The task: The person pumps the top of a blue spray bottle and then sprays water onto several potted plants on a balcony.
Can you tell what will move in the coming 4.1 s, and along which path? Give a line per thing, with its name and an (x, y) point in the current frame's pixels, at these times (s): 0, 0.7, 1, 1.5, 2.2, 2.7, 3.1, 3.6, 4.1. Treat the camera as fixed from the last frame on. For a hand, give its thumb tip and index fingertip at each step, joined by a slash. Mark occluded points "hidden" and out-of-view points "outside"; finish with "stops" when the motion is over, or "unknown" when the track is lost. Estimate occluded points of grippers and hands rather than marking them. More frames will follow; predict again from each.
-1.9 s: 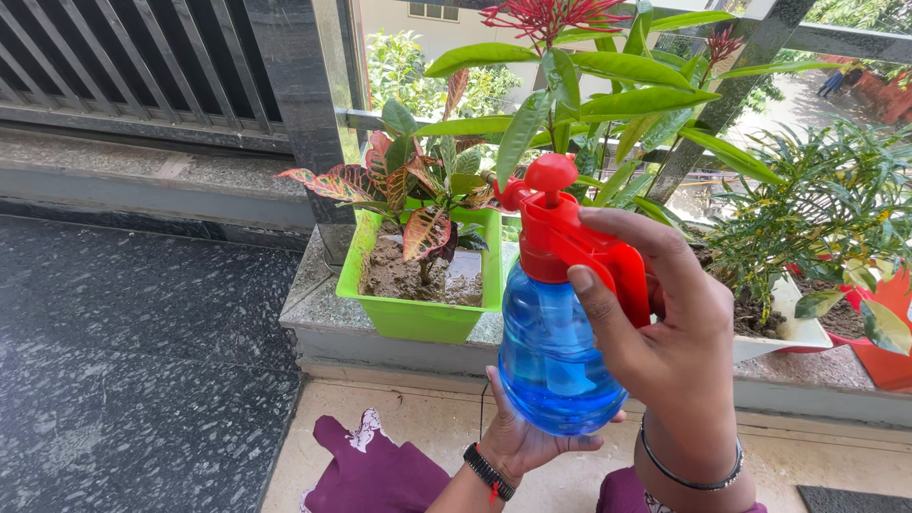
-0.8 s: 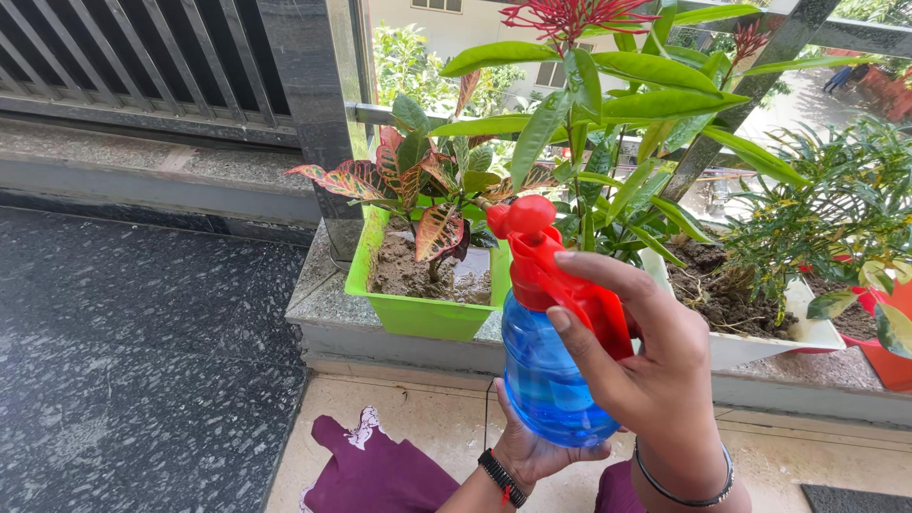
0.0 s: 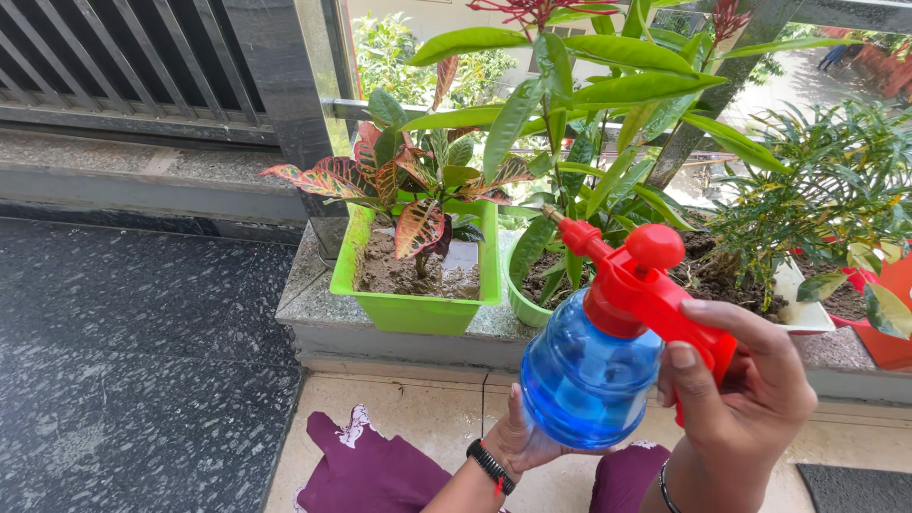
blue spray bottle with red pump top: (606, 339) (729, 394) outside outside outside outside hidden outside outside
left hand: (506, 383)/(596, 359) (586, 413)/(662, 403) outside outside outside outside outside outside outside
right hand: (674, 343)/(702, 315) (863, 439)/(910, 408) outside unknown

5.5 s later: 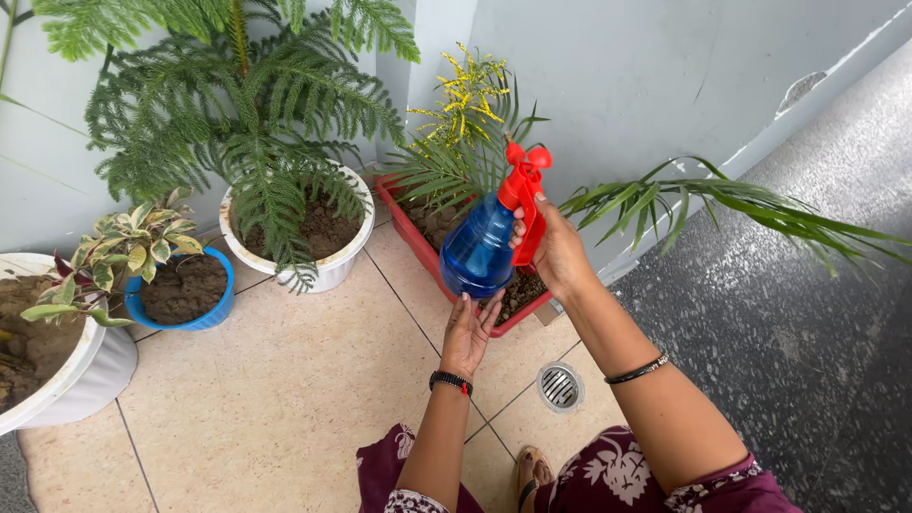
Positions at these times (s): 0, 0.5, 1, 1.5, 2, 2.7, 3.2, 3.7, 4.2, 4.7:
blue spray bottle with red pump top: (493, 228) (491, 245) (499, 256) (516, 266) (504, 276) (566, 304) (543, 326) (579, 328) (625, 343) (628, 329)
left hand: (466, 293)/(476, 277) (466, 308)/(476, 291) (476, 319)/(488, 303) (482, 325)/(498, 312) (476, 327)/(493, 313) (543, 355)/(551, 343) (532, 377)/(537, 370) (557, 379)/(555, 375) (574, 388)/(577, 370) (546, 388)/(550, 370)
right hand: (539, 192)/(519, 212) (538, 201)/(513, 230) (544, 214)/(523, 238) (563, 219)/(549, 245) (545, 228)/(531, 257) (615, 269)/(592, 296) (580, 297)/(563, 320) (632, 296)/(611, 326) (713, 334)/(665, 352) (744, 324)/(688, 339)

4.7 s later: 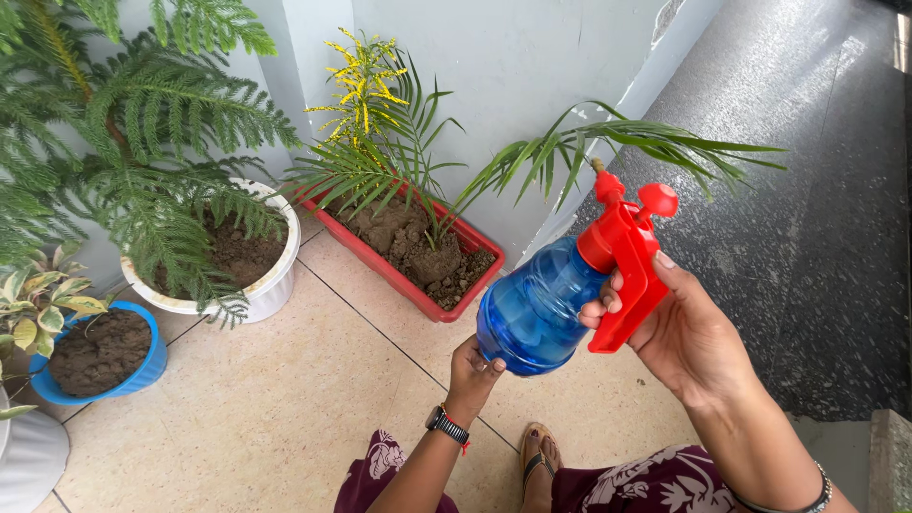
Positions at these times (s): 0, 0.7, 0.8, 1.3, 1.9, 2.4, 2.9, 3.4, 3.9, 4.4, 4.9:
blue spray bottle with red pump top: (566, 285) (561, 294) (561, 295) (585, 297) (555, 294) (529, 294) (511, 295) (502, 294) (489, 286) (454, 272) (445, 268)
left hand: (504, 362)/(506, 342) (496, 372)/(501, 352) (494, 368)/(501, 350) (506, 361)/(515, 342) (488, 362)/(497, 339) (476, 363)/(481, 339) (480, 360)/(484, 351) (476, 353)/(482, 344) (465, 341)/(480, 330) (435, 321)/(447, 315) (432, 320)/(432, 310)
right hand: (664, 255)/(618, 282) (649, 253)/(606, 275) (654, 257)/(605, 280) (698, 269)/(638, 282) (639, 263)/(601, 290) (614, 255)/(572, 284) (572, 255)/(547, 276) (562, 249)/(535, 280) (528, 254)/(510, 280) (488, 226)/(473, 258) (483, 233)/(466, 261)

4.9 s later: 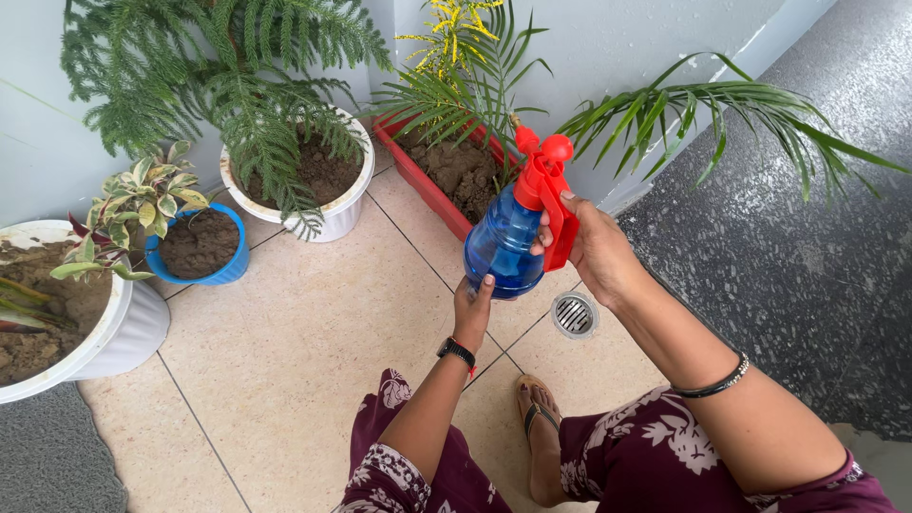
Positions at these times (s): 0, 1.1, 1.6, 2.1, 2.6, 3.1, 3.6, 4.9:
blue spray bottle with red pump top: (516, 225) (426, 230) (325, 195) (261, 193) (249, 180) (314, 179) (286, 68) (371, 93)
left hand: (491, 275)/(490, 267) (341, 278)/(386, 240) (249, 291)/(290, 236) (205, 278)/(258, 233) (197, 234)/(264, 200) (222, 222)/(292, 193) (226, 203)/(310, 151) (354, 224)/(362, 174)
right hand: (569, 192)/(545, 219) (459, 173)/(442, 141) (342, 38)/outside (253, 8)/outside (242, 10)/outside (277, 127)/(304, 34) outside outside

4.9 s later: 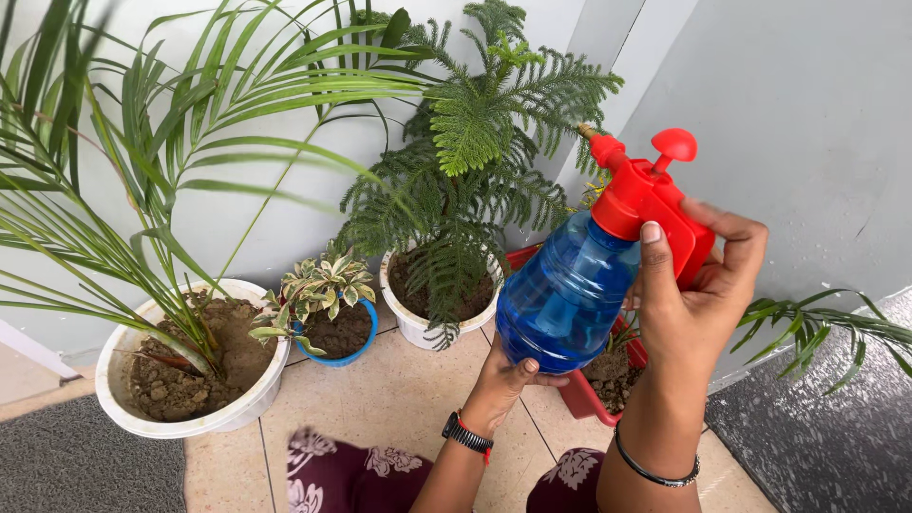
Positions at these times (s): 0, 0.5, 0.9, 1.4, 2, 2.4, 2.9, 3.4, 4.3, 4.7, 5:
blue spray bottle with red pump top: (587, 266) (566, 266) (547, 265) (546, 269) (542, 269) (536, 269) (525, 278) (519, 296) (518, 302) (520, 302) (527, 304)
left hand: (533, 360)/(523, 305) (514, 356)/(507, 304) (495, 357)/(493, 306) (492, 357)/(494, 309) (489, 357)/(492, 308) (498, 361)/(486, 308) (506, 375)/(493, 323) (511, 386)/(499, 340) (505, 384)/(500, 352) (495, 380)/(499, 354) (497, 379)/(503, 353)
right hand: (650, 225)/(699, 208) (623, 230)/(670, 203) (597, 226)/(644, 202) (593, 220)/(638, 217) (589, 239)/(638, 208) (583, 240)/(624, 214) (570, 241)/(598, 224) (547, 261)/(566, 226) (537, 260)/(558, 224) (545, 262)/(569, 232) (550, 264)/(576, 235)

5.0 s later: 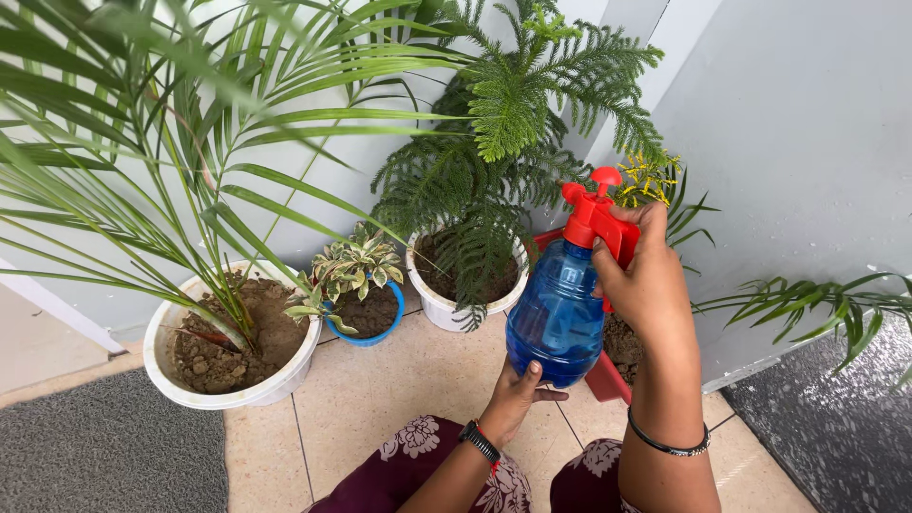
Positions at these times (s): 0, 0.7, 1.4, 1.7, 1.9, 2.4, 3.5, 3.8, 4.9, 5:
blue spray bottle with red pump top: (566, 285) (578, 271) (622, 263) (621, 270) (620, 268) (608, 263) (568, 257) (556, 256) (472, 317) (476, 322)
left hand: (535, 360)/(536, 336) (538, 352)/(536, 322) (562, 341)/(570, 316) (561, 341)/(571, 320) (558, 340)/(569, 319) (548, 342)/(559, 318) (520, 343)/(518, 302) (511, 342)/(515, 306) (414, 339)/(462, 340) (418, 343)/(466, 346)
right hand: (594, 244)/(621, 214) (616, 235)/(653, 203) (673, 220)/(718, 204) (671, 222)/(712, 208) (669, 230)/(718, 196) (659, 233)/(705, 201) (616, 239)/(660, 211) (603, 236)/(642, 214) (492, 319)/(511, 290) (495, 326)/(515, 299)

